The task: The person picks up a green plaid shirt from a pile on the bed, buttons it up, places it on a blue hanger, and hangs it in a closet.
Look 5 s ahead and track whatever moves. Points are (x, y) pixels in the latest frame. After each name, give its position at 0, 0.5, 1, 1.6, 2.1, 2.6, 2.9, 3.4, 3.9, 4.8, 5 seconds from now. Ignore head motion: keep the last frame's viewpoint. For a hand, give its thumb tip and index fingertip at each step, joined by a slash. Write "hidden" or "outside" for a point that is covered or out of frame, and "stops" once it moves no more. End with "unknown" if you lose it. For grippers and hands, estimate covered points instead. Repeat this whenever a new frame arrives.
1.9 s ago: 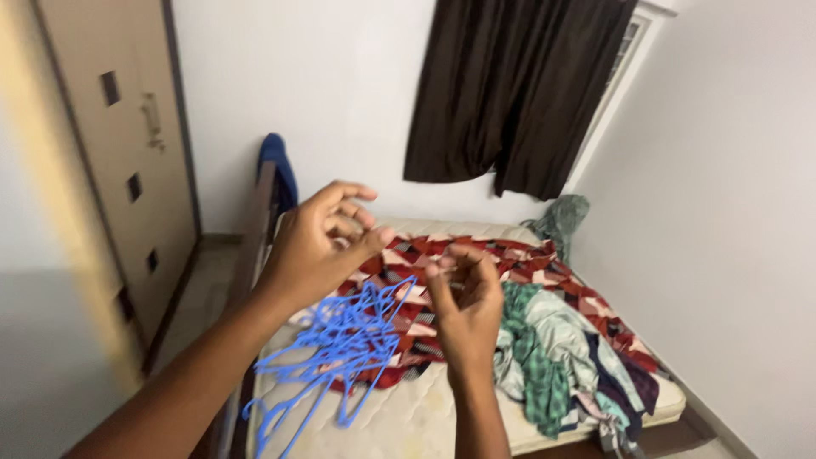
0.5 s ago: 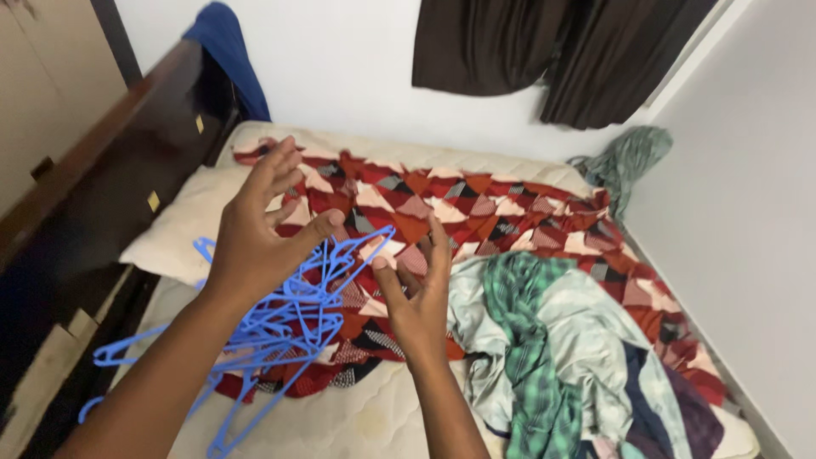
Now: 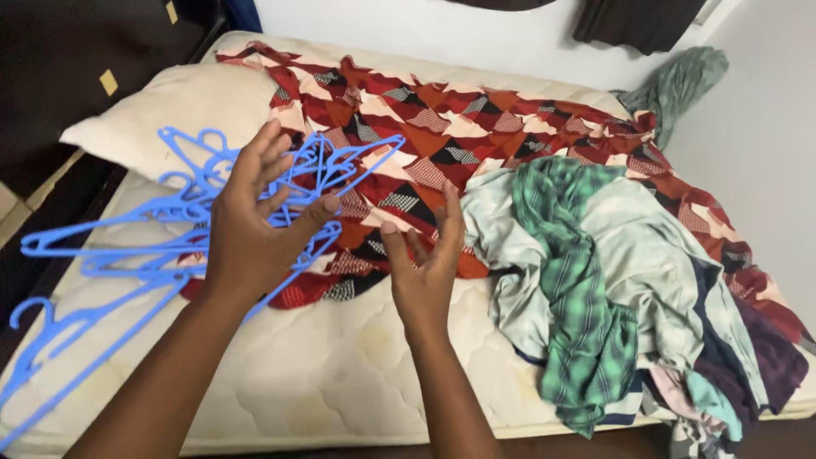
green plaid shirt: (576, 287) (576, 287) (576, 287) (576, 287) (576, 287) (576, 287) (442, 256) (448, 245) (438, 244) (317, 268) (287, 280)
pale mint checked shirt: (637, 255) (637, 255) (637, 255) (637, 255) (637, 255) (541, 234) (473, 242) (463, 224) stops
left hand: (337, 202)/(272, 124) (310, 265)/(241, 193) (336, 264)/(289, 220) (333, 269)/(310, 246) (333, 269)/(319, 250) (345, 272)/(333, 252) (347, 275)/(344, 263) (326, 302)/(326, 290) (329, 291)/(332, 276) (247, 268)/(250, 259) (235, 277)/(234, 266)
right hand: (388, 226)/(446, 186) (388, 291)/(447, 242) (405, 265)/(441, 234) (411, 275)/(434, 250) (499, 275)/(514, 255) (483, 268)/(483, 270) (408, 288)/(407, 282) (412, 286)/(422, 282) (405, 301)/(412, 261) (426, 287)/(440, 273) (390, 289)/(418, 265)

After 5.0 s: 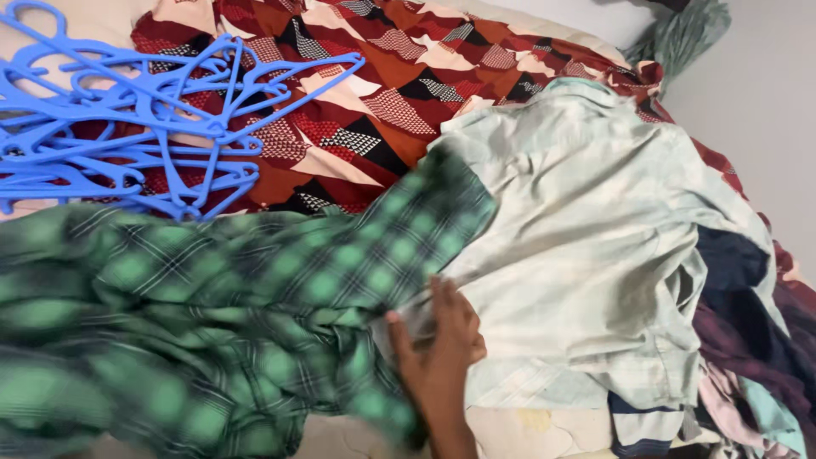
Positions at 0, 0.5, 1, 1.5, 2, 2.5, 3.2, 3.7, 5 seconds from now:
green plaid shirt: (217, 319) (287, 321) (284, 318) (266, 329) (268, 339) (289, 374) (307, 373) (322, 343) outside
pale mint checked shirt: (593, 242) (593, 242) (588, 248) (595, 249) (606, 257) (614, 250) stops
left hand: (110, 320)/(120, 289) (144, 357)/(123, 263) (249, 367)/(143, 283) (239, 346)/(127, 280) (268, 397)/(216, 303) (267, 343)/(210, 299) (181, 346)/(118, 263) (195, 363)/(196, 358) (163, 245)/(299, 268)
right hand: (393, 318)/(434, 281) (426, 319)/(467, 291) (473, 345)/(506, 342) (556, 335)/(585, 297) (507, 276)/(533, 264) (338, 396)/(347, 335) (446, 328)/(457, 310) (307, 385)/(321, 369) (334, 327)/(324, 288)

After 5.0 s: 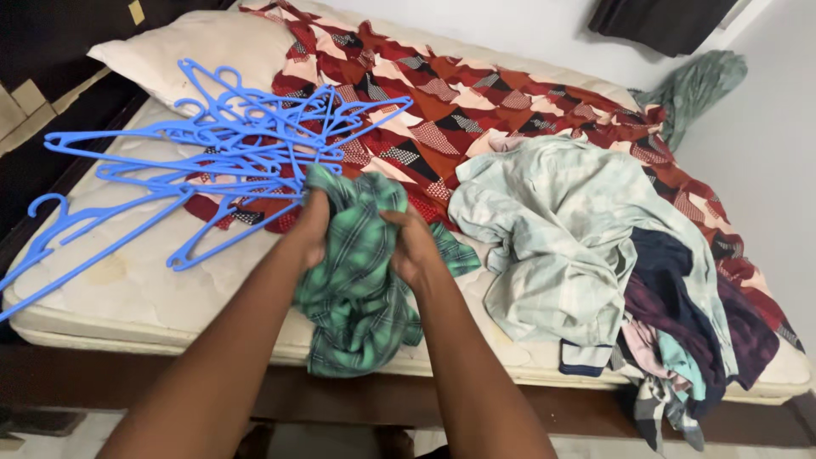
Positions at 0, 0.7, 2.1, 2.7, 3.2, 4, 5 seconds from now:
green plaid shirt: (361, 268) (351, 267) (342, 260) (334, 216) (384, 193) (354, 286) (334, 299)
left hand: (319, 175)/(367, 197) (363, 197)/(360, 208) (382, 263)/(359, 235) (333, 148)/(294, 109) (268, 52)/(269, 13) (286, 156)/(288, 159) (330, 262)/(315, 249)
right hand: (382, 214)/(379, 202) (415, 197)/(417, 206) (416, 179)/(413, 147) (461, 105)/(483, 96) (550, 58)/(573, 92) (470, 185)/(458, 172) (379, 267)/(391, 254)

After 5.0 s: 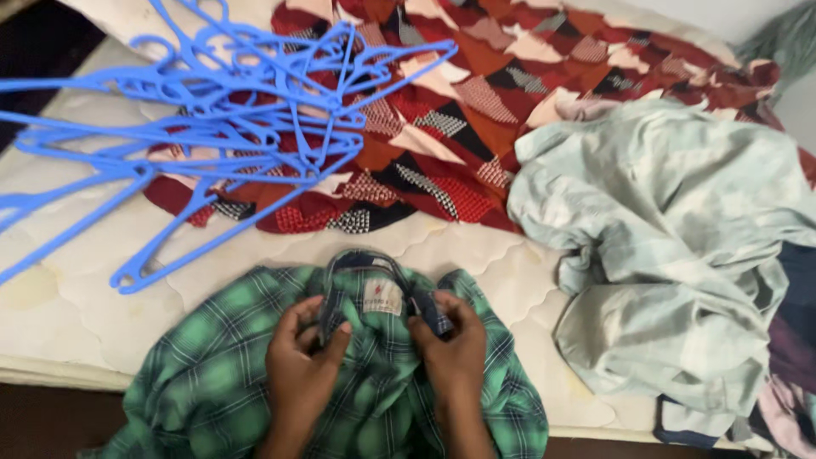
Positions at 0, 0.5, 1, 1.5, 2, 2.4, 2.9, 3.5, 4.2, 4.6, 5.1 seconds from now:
green plaid shirt: (351, 376) (356, 351) (349, 362) (338, 366) (327, 372) (328, 381) (330, 383) (334, 373) stops
left hand: (347, 320)/(324, 296) (341, 307)/(327, 292) (355, 332)/(349, 304) (373, 327)/(367, 323) (371, 325)/(365, 323) (371, 332)/(367, 317) (370, 325)/(368, 326) (372, 327)/(374, 329) (371, 327)/(376, 331) (373, 329)/(370, 343) (373, 334)/(371, 343)
right hand: (415, 325)/(432, 307) (433, 332)/(446, 318) (386, 336)/(423, 317) (381, 334)/(404, 324) (392, 324)/(418, 312) (374, 327)/(404, 288) (388, 320)/(391, 318) (392, 327)/(392, 321) (387, 332)/(390, 326) (384, 333)/(386, 326) (382, 332)/(381, 328)

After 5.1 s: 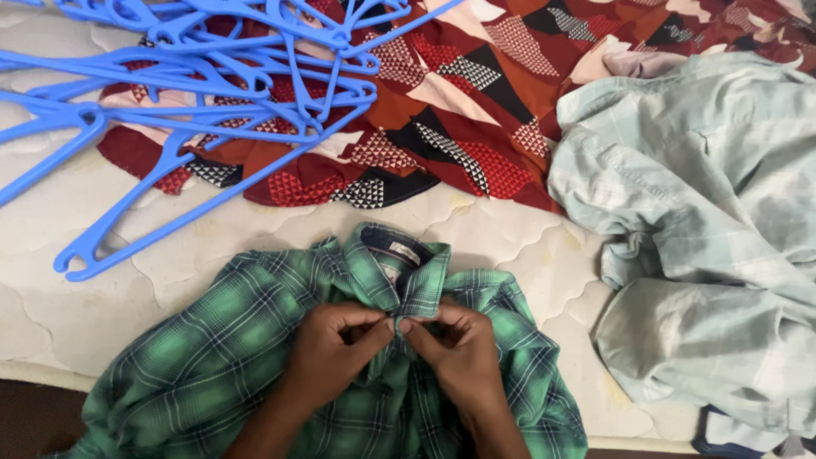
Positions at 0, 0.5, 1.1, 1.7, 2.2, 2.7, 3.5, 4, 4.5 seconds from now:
green plaid shirt: (344, 370) (344, 373) (341, 370) (341, 372) (337, 369) (344, 373) (347, 391) (343, 391) (338, 378)
left hand: (393, 327)/(389, 336) (386, 316)/(377, 307) (387, 306)/(382, 305) (378, 307)/(386, 326) (378, 300)/(380, 315) (380, 323)/(375, 283) (392, 358)/(386, 351) (387, 350)/(383, 349) (388, 340)/(386, 338)
right hand: (403, 324)/(403, 320) (401, 310)/(409, 318) (396, 318)/(408, 321) (394, 322)/(400, 318) (404, 309)/(405, 309) (418, 327)/(420, 312) (410, 354)/(416, 335) (402, 352)/(410, 338) (412, 345)/(408, 332)

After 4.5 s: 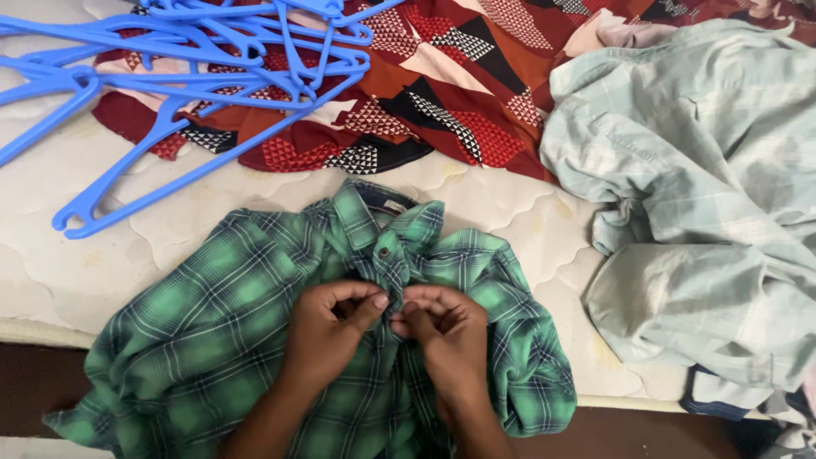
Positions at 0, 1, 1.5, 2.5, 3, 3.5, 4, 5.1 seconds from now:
green plaid shirt: (338, 334) (342, 337) (343, 334) (341, 340) (356, 326) (367, 274) (367, 229) (339, 227)
left hand: (385, 299)/(383, 298) (387, 297)/(382, 293) (385, 295)/(385, 300) (380, 301)/(384, 305) (293, 229)/(227, 176) (269, 111)/(252, 144) (342, 201)/(307, 150) (383, 265)/(375, 241)
right hand: (408, 303)/(404, 291) (396, 305)/(401, 299) (401, 305)/(401, 292) (403, 297)/(405, 290) (460, 265)/(472, 266) (519, 176)/(520, 180) (454, 231)/(470, 217) (394, 269)/(419, 261)

